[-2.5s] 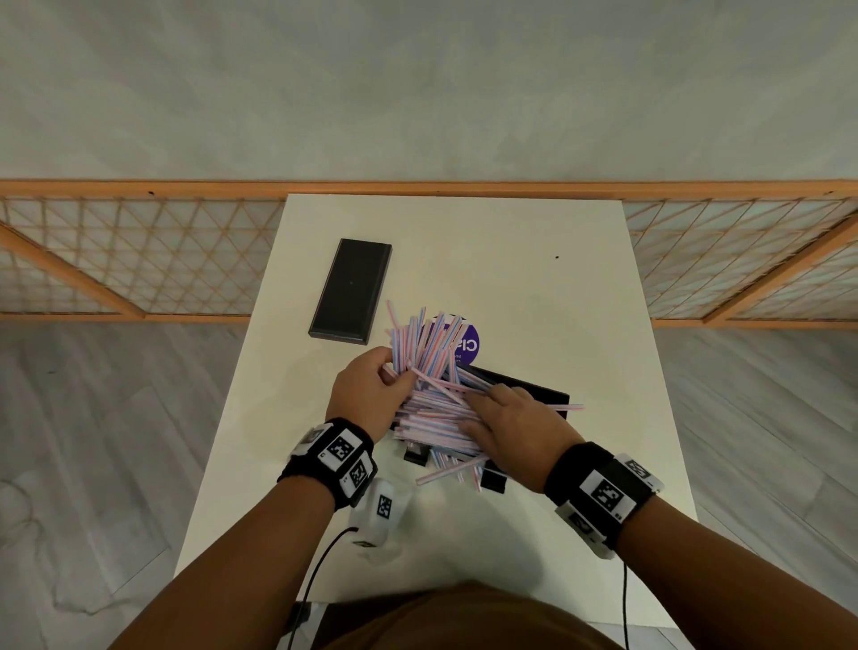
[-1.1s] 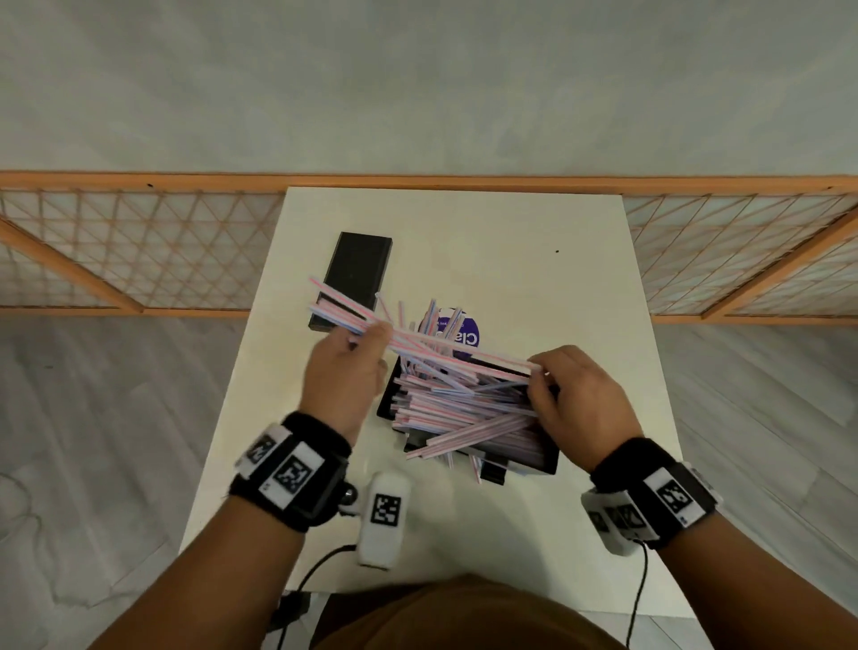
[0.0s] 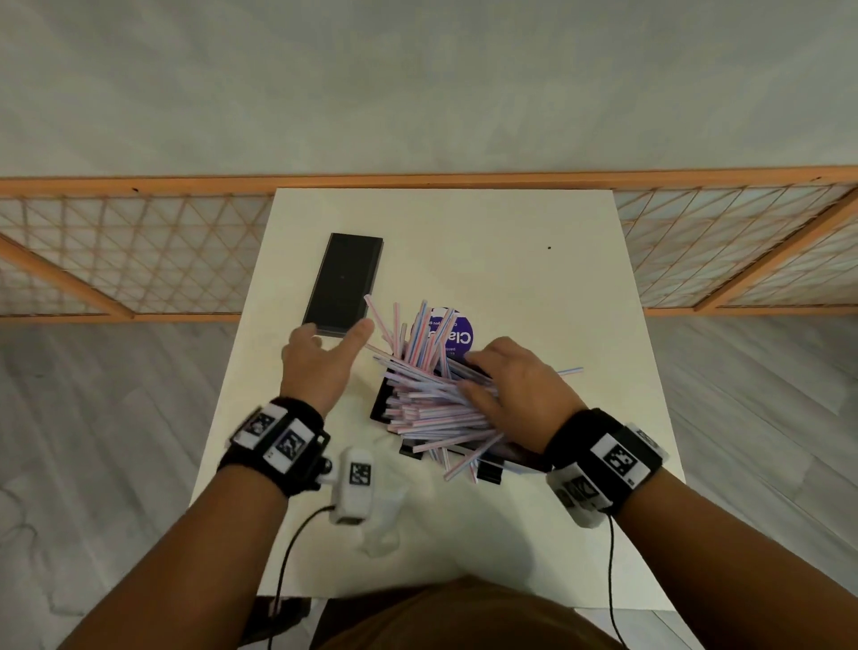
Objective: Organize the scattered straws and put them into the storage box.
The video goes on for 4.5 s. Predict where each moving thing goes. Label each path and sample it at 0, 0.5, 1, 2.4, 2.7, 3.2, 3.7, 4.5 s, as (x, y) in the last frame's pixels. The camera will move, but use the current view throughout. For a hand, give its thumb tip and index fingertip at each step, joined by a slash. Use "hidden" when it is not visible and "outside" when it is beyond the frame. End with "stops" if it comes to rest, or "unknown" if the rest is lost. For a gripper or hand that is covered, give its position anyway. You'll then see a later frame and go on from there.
pile of pink and blue straws: (440, 402) (431, 399) (425, 400) (442, 419) (435, 417) (423, 407) (445, 404) (445, 404)
left hand: (370, 318)/(324, 330) (434, 346)/(424, 338) (417, 326)/(409, 312) (395, 356)/(399, 344) (367, 349)/(389, 350) (384, 328)/(392, 331) (410, 339)/(386, 338) (408, 320)/(401, 332)
right hand: (464, 385)/(466, 369) (412, 358)/(424, 358) (395, 348)/(404, 350) (424, 271)/(435, 275) (406, 361)/(397, 358) (384, 384)/(406, 360) (425, 351)/(438, 353) (418, 345)/(431, 334)

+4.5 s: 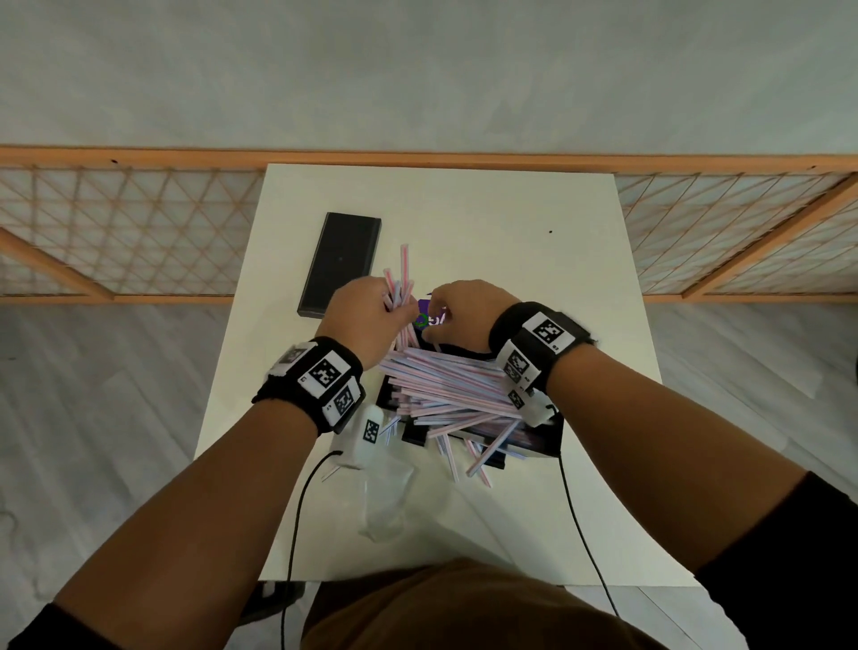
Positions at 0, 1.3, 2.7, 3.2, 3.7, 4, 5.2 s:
pile of pink and blue straws: (453, 389) (475, 382) (458, 382) (444, 382) (451, 384) (479, 403) (479, 403)
left hand: (416, 304)/(409, 316) (440, 337)/(434, 344) (437, 348)/(432, 348) (370, 337)/(368, 335) (388, 447)/(355, 425) (370, 425)/(364, 441) (469, 464)/(438, 460)
right hand: (425, 330)/(438, 318) (517, 349)/(496, 331) (463, 411)/(463, 366) (475, 412)/(452, 356) (475, 402)/(479, 363) (490, 453)/(510, 443) (525, 439)/(528, 363)

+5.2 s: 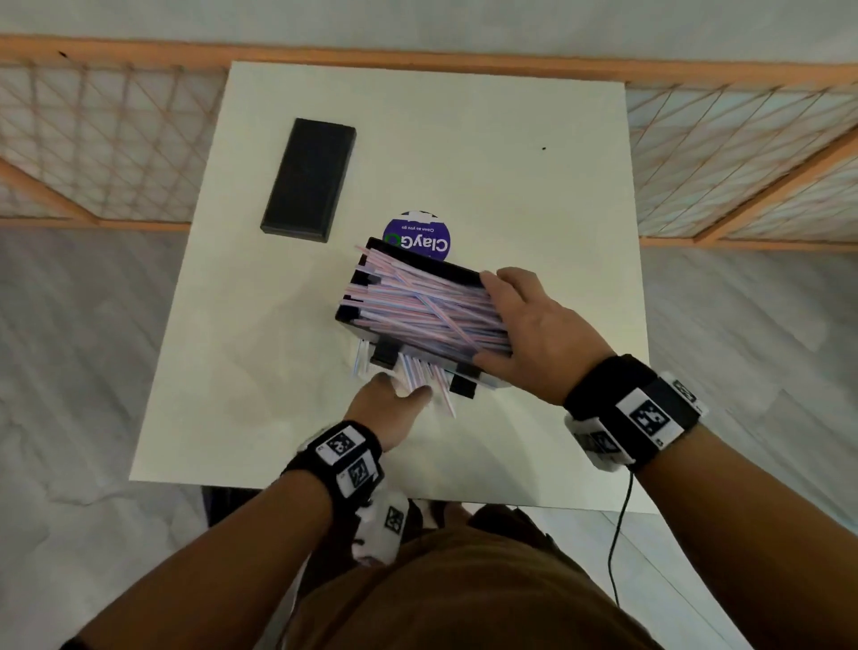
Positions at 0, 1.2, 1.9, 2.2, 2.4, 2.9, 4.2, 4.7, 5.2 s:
black storage box: (436, 316) (433, 320) (432, 318) (435, 327) (438, 342) (437, 333) (451, 320) stops
pile of pink and blue straws: (429, 306) (429, 306) (429, 306) (429, 306) (429, 306) (429, 306) (461, 311) (430, 306) (422, 309)
small bunch of striped straws: (425, 378) (432, 394) (433, 409) (429, 415) (429, 428) (426, 426) hidden hidden hidden
left hand: (426, 385)/(399, 382) (440, 387)/(419, 407) (442, 384)/(427, 399) (442, 420)/(426, 434) (434, 451)/(408, 461) (420, 464)/(406, 470) (447, 321)/(439, 296) (391, 322)/(384, 290) (279, 312)/(291, 324)
right hand: (477, 357)/(488, 278) (505, 321)/(487, 269) (446, 354)/(478, 275) (454, 317)/(482, 271) (470, 313)/(490, 285) (487, 288)/(501, 290) (486, 328)/(474, 309) (463, 323)/(453, 311) (481, 327)/(476, 310)

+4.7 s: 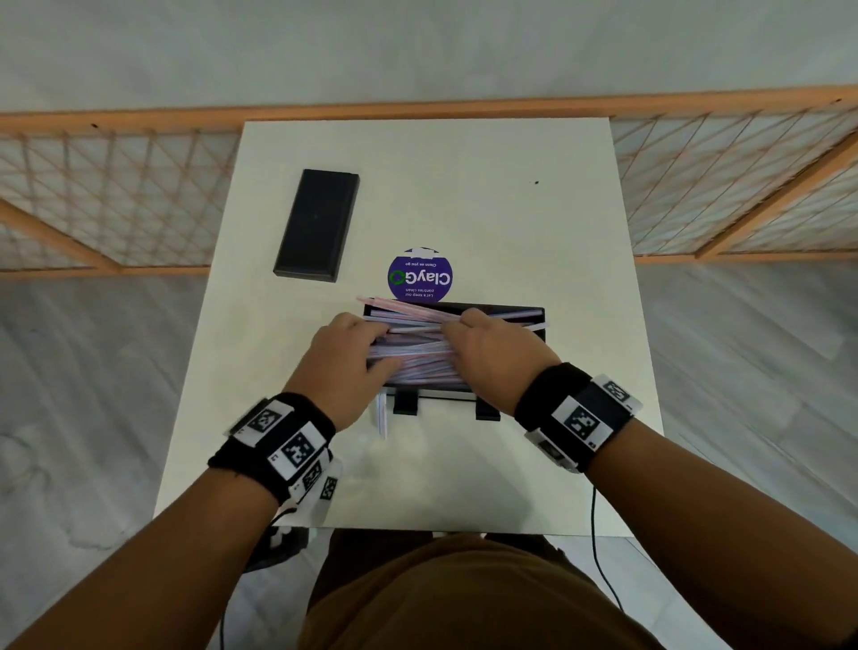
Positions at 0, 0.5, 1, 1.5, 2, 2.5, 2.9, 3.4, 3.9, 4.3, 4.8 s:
black storage box: (454, 352) (454, 352) (450, 351) (449, 351) (448, 353) (448, 338) (452, 330) stops
pile of pink and blue straws: (432, 344) (423, 352) (433, 330) (433, 330) (433, 330) (433, 330) (433, 330) (433, 330) (455, 317) (449, 313) (437, 317)
pair of striped straws: (382, 415) (382, 415) (381, 406) (382, 409) (384, 419) (386, 419) (379, 427) (443, 292) hidden hidden hidden
pink striped straw: hidden hidden hidden hidden (434, 390) (434, 390) (434, 390) (434, 390) (453, 372) (452, 381) hidden
left hand: (398, 358)/(390, 328) (293, 353)/(304, 364) (402, 426)/(387, 422) (384, 426)/(380, 445) (382, 440)/(377, 444) (389, 458)/(385, 466) (350, 477)/(343, 491) (385, 334)/(375, 340) (410, 309)/(412, 311) (425, 315)/(407, 302) (372, 249)/(371, 232)
right hand: (466, 355)/(457, 344) (483, 359)/(478, 342) (485, 381)/(483, 353) (471, 392)/(482, 362) (471, 387)/(482, 366) (471, 369)/(480, 372) (469, 371)/(476, 359) (461, 431)/(466, 450) (531, 395)/(532, 402) (560, 406)/(557, 417) (513, 328)/(521, 324)

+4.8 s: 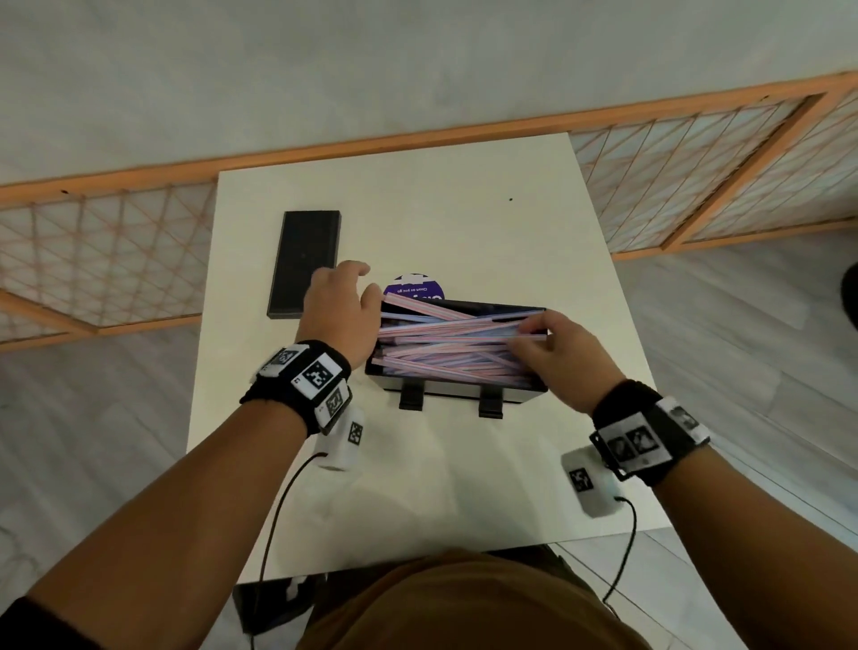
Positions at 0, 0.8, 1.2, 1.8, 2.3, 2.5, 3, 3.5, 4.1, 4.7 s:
pile of pink and blue straws: (456, 343) (441, 343) (443, 345) (427, 346) (429, 344) (428, 338) (424, 338) (420, 333) (419, 341) (420, 344)
left hand: (372, 284)/(367, 267) (442, 361)/(429, 312) (438, 359)/(425, 301) (377, 330)/(392, 319) (384, 328)/(395, 314) (387, 322)/(400, 302) (405, 341)/(408, 335) (422, 351)/(418, 337) (422, 355)/(411, 351) (417, 351)/(407, 347)
right hand: (517, 342)/(524, 337) (444, 386)/(459, 349) (461, 374)/(453, 338) (461, 380)/(465, 343) (468, 371)/(462, 334) (466, 365)/(465, 341) (437, 405)/(446, 364) (425, 408)/(422, 358) (426, 392)/(445, 350) (427, 390)/(442, 343)

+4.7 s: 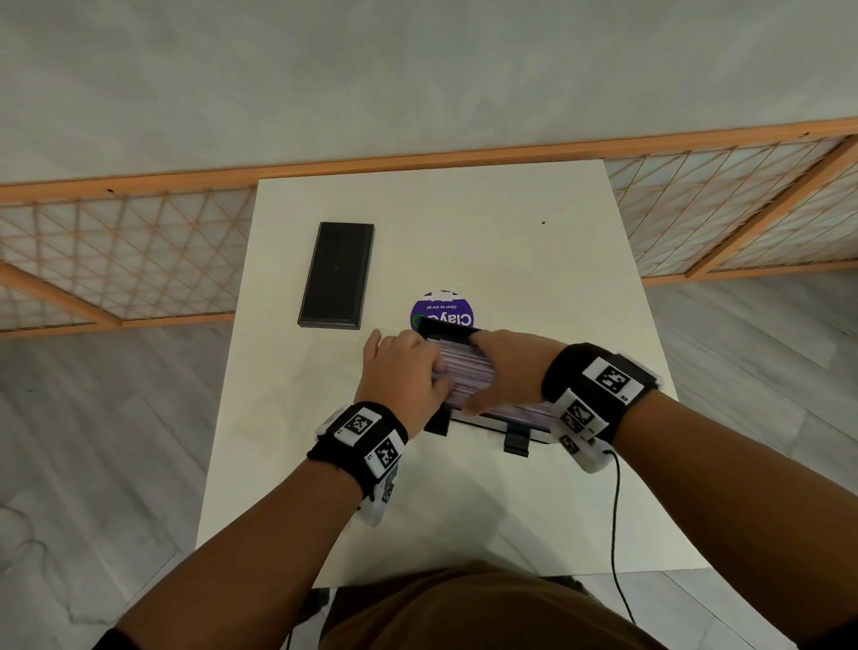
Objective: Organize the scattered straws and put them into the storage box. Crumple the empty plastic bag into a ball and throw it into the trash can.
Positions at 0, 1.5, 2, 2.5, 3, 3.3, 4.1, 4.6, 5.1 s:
black storage box: (496, 379) (496, 381) (496, 380) (500, 383) (498, 383) (493, 383) (478, 367) stops
pile of pink and blue straws: (469, 373) (481, 383) (485, 377) (489, 381) (502, 379) (503, 382) (493, 365) (464, 363) (472, 361)
left hand: (451, 373)/(441, 367) (469, 407)/(456, 367) (476, 407)/(456, 364) (475, 408)/(450, 361) (494, 410)/(464, 364) (509, 389)/(461, 351) (469, 343)/(429, 342) (406, 334)/(405, 336) (404, 434)/(393, 444)
right hand: (461, 413)/(476, 365) (470, 434)/(464, 403) (497, 388)/(503, 365) (502, 388)/(498, 364) (554, 396)/(557, 389) (552, 401)/(550, 396) (557, 364)/(545, 355) (517, 376)/(512, 357) (531, 390)/(542, 388)

